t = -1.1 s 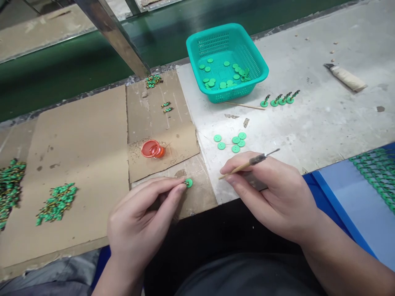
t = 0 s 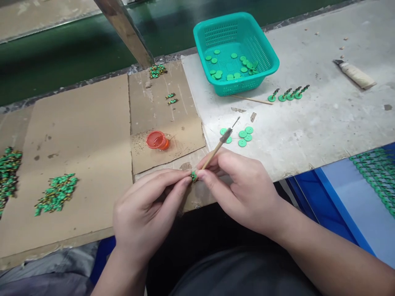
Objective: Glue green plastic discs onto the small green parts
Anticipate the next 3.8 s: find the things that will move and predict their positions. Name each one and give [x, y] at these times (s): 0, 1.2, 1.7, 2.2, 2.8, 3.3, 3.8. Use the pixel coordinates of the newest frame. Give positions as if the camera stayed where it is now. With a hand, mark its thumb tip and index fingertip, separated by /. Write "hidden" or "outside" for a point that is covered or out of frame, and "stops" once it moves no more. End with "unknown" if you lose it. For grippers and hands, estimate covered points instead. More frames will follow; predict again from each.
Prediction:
wooden applicator stick with needle tip: [218, 146] [220, 136] [207, 135] [207, 133] [203, 130] [203, 131] [194, 139]
right hand: [197, 173]/[201, 181] [203, 163]/[207, 174] [197, 161]/[197, 170] [198, 159]/[200, 170] [199, 158]/[205, 170] [199, 161]/[205, 174] [196, 163]/[201, 177]

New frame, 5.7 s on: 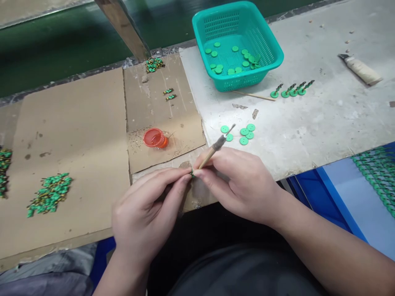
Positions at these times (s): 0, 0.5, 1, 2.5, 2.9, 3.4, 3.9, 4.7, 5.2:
wooden applicator stick with needle tip: [214, 150] [192, 160] [257, 133] [243, 153] [242, 149] [313, 179] outside hidden outside
green plastic disc: [194, 173] [190, 176] [187, 179] hidden hidden [287, 91] [308, 76] [312, 88] [312, 88]
small green and gold figurine part: [191, 173] [188, 175] [184, 176] hidden hidden [273, 88] [295, 85] [319, 80] [319, 80]
left hand: [183, 179]/[191, 174] [182, 178]/[190, 176] [173, 178]/[182, 179] unknown
right hand: [197, 173]/[199, 180] [192, 172]/[201, 190] [226, 158]/[227, 164] [220, 172]/[226, 175] [219, 170]/[224, 174] [293, 191]/[287, 198] unknown

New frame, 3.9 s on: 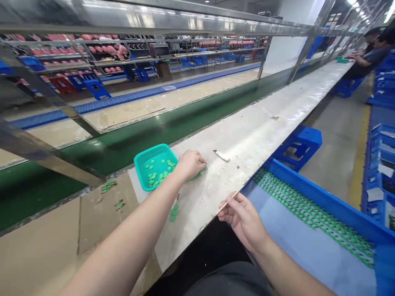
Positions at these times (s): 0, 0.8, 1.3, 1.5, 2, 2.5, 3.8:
wooden applicator stick with needle tip: [227, 203] [182, 263] outside [145, 280] [169, 214] [154, 237] [116, 292]
small green and gold figurine part: [189, 185] [206, 172] stops
green plastic disc: [166, 225] [166, 225] [166, 225] [166, 225] [164, 227] hidden [140, 275]
left hand: [209, 163]/[206, 159] [170, 289]/outside outside outside outside outside outside/[135, 282]
right hand: [227, 196]/[227, 205] [178, 256]/[187, 262] outside outside [162, 224]/[161, 231] [146, 252]/[145, 262] [131, 254]/[125, 294]

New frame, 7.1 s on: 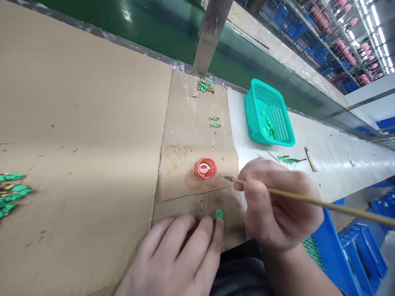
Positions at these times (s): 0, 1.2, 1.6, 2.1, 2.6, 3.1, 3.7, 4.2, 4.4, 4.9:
wooden applicator stick with needle tip: [309, 201] [277, 261] [311, 226] [276, 167] [273, 165] [275, 166] [303, 264] [299, 259] [298, 258] [308, 243]
left hand: [209, 245]/[219, 225] [209, 248]/[217, 240] [212, 244]/[220, 228] [211, 238]/[218, 226] [210, 239]/[218, 229] [210, 238]/[218, 227] [210, 248]/[219, 233] [210, 246]/[221, 230] [210, 246]/[220, 229] [216, 240]/[222, 225]
right hand: [243, 187]/[241, 194] [245, 236]/[236, 236] [268, 210]/[266, 212] [219, 166]/[221, 178] [219, 164]/[220, 177] [220, 165]/[221, 176] [255, 233]/[250, 234] [249, 228]/[243, 230] [248, 227]/[242, 231] [263, 223]/[262, 227]

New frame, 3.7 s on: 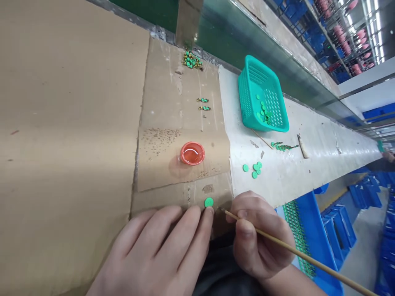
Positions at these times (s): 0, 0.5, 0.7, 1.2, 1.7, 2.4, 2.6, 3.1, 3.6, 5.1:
wooden applicator stick with needle tip: [293, 251] [288, 245] [288, 244] [298, 229] [283, 225] [291, 232] [258, 256] [266, 218] [293, 243] [309, 235]
left hand: [197, 238]/[208, 222] [197, 235]/[210, 219] [198, 236]/[209, 218] [204, 230]/[211, 214] [206, 228]/[212, 220] [206, 228]/[216, 218] [210, 243]/[219, 227] unknown
right hand: [244, 221]/[238, 223] [238, 216]/[231, 219] [236, 215]/[230, 220] [252, 210]/[252, 215] [239, 206]/[232, 206] [263, 206]/[254, 202] [248, 223]/[242, 223] [249, 219]/[243, 214] [277, 225]/[273, 232] [297, 215]/[292, 217]

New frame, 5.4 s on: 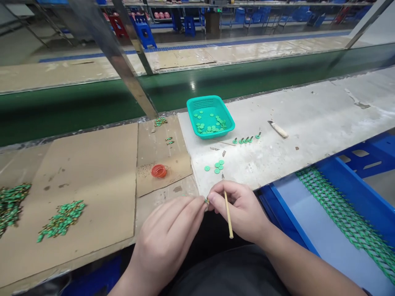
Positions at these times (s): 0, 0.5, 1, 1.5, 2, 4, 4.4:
wooden applicator stick with needle tip: [227, 207] [199, 227] [216, 201] [208, 180] [199, 177] [192, 192] [204, 172]
small green and gold figurine part: [207, 201] [174, 219] [166, 215] hidden hidden [147, 214] [178, 199]
left hand: [195, 208]/[204, 202] [172, 223]/[173, 220] [160, 217]/[165, 218] [173, 219]/[179, 219] [174, 222]/[179, 219] [141, 215]/[144, 211] [173, 201]/[174, 198]
right hand: [207, 196]/[207, 203] [175, 210]/[180, 223] [190, 193]/[180, 198] [184, 194]/[181, 197] [178, 198]/[176, 204] [194, 199]/[181, 196] [203, 184]/[203, 171]

